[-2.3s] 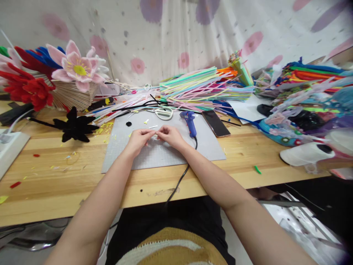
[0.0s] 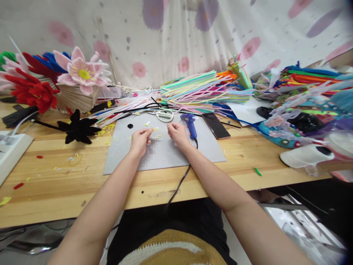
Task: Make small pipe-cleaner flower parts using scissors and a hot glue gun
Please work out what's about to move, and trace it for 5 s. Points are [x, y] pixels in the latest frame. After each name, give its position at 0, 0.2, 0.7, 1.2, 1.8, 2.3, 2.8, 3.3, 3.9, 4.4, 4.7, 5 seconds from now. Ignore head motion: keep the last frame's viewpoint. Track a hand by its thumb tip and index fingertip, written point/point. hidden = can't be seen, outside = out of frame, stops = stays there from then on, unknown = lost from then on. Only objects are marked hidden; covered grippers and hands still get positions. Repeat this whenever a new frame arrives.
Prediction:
right hand: [166, 125]/[169, 130] [157, 131]/[163, 121] [160, 129]/[166, 123] [161, 129]/[165, 123] [159, 131]/[163, 125] [154, 135]/[159, 126] [157, 134]/[162, 127] stops

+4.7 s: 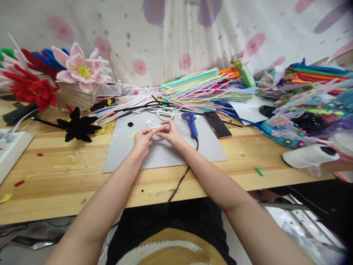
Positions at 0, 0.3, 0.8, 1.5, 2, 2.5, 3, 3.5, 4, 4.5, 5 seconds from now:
blue hot glue gun: [191, 121] [191, 121] [191, 121] [191, 120] [185, 119] [176, 127] [175, 127] [175, 127] [175, 127] [175, 126] [200, 111]
right hand: [156, 133]/[162, 125] [156, 133]/[163, 125] [157, 133]/[164, 126] [189, 125]/[194, 123] [177, 123]/[178, 127] [171, 133]/[175, 136] [170, 134]/[175, 136] [170, 134]/[176, 136] [170, 133]/[176, 137] [171, 133]/[175, 135] [198, 108]/[193, 119]

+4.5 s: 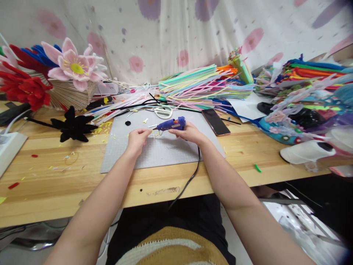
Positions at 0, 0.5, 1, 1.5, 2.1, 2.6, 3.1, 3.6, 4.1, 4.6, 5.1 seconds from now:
blue hot glue gun: [173, 124] [198, 109] [194, 113] [192, 118] stops
left hand: [153, 130]/[151, 133] [152, 129]/[149, 131] [150, 126]/[147, 129] [146, 128]/[142, 131] [149, 129]/[145, 133] [155, 128]/[149, 122] [157, 134]/[143, 122] [150, 133]/[138, 115] [154, 133]/[153, 112] [152, 127]/[145, 108] [150, 133]/[145, 114]
right hand: [169, 131]/[174, 133] [196, 106]/[191, 117] [188, 116]/[190, 123] [190, 124]/[201, 120] [147, 133]/[152, 126] [153, 132]/[158, 127] [155, 126]/[159, 123] [166, 122]/[169, 120] [167, 121]/[170, 120] [167, 121]/[170, 120] [161, 134]/[156, 123]

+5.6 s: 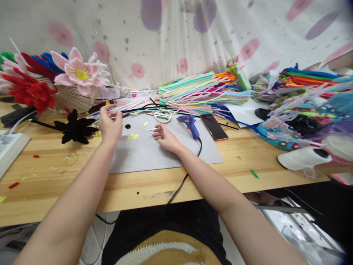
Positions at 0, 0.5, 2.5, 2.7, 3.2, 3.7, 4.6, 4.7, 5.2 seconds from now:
left hand: [119, 113]/[112, 106] [154, 137]/[150, 125] [151, 135]/[149, 123] [150, 135]/[148, 123] [150, 132]/[150, 125] [153, 131]/[153, 133] [139, 123]/[140, 130] [140, 123]/[141, 131] [139, 123]/[138, 127]
right hand: [159, 141]/[155, 129] [161, 136]/[161, 125] unknown

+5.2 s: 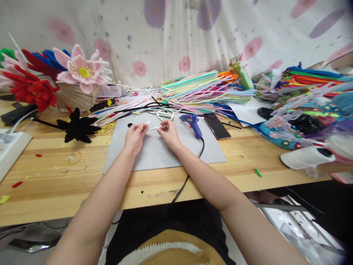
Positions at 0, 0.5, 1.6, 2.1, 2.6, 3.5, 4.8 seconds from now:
tiny thin yellow pipe-cleaner piece: [158, 130] [159, 132] [143, 135] [160, 133] [160, 134] [160, 134] hidden
left hand: [142, 122]/[140, 126] [110, 117]/[112, 122] [110, 117]/[108, 129] [115, 128]/[108, 122] unknown
right hand: [157, 130]/[161, 125] [160, 132]/[160, 128] [144, 137]/[143, 129] [164, 130]/[157, 126] [165, 127]/[161, 125] [173, 131]/[173, 129] [161, 127]/[158, 119]

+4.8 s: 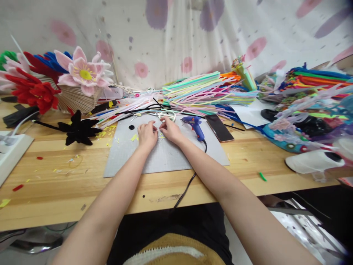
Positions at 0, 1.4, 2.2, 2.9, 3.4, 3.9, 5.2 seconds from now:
blue hot glue gun: [195, 124] [195, 124] [195, 124] [194, 124] [177, 131] stops
tiny thin yellow pipe-cleaner piece: [161, 138] [161, 138] [161, 137] [154, 138] stops
left hand: [156, 131]/[157, 123] [157, 135]/[158, 126] [158, 140]/[159, 140] [150, 139]/[151, 140] stops
right hand: [163, 129]/[160, 121] [170, 131]/[175, 126] [164, 137]/[165, 129] [187, 132]/[192, 129] [173, 137]/[177, 141] [169, 140]/[171, 141] [171, 138]/[174, 139]

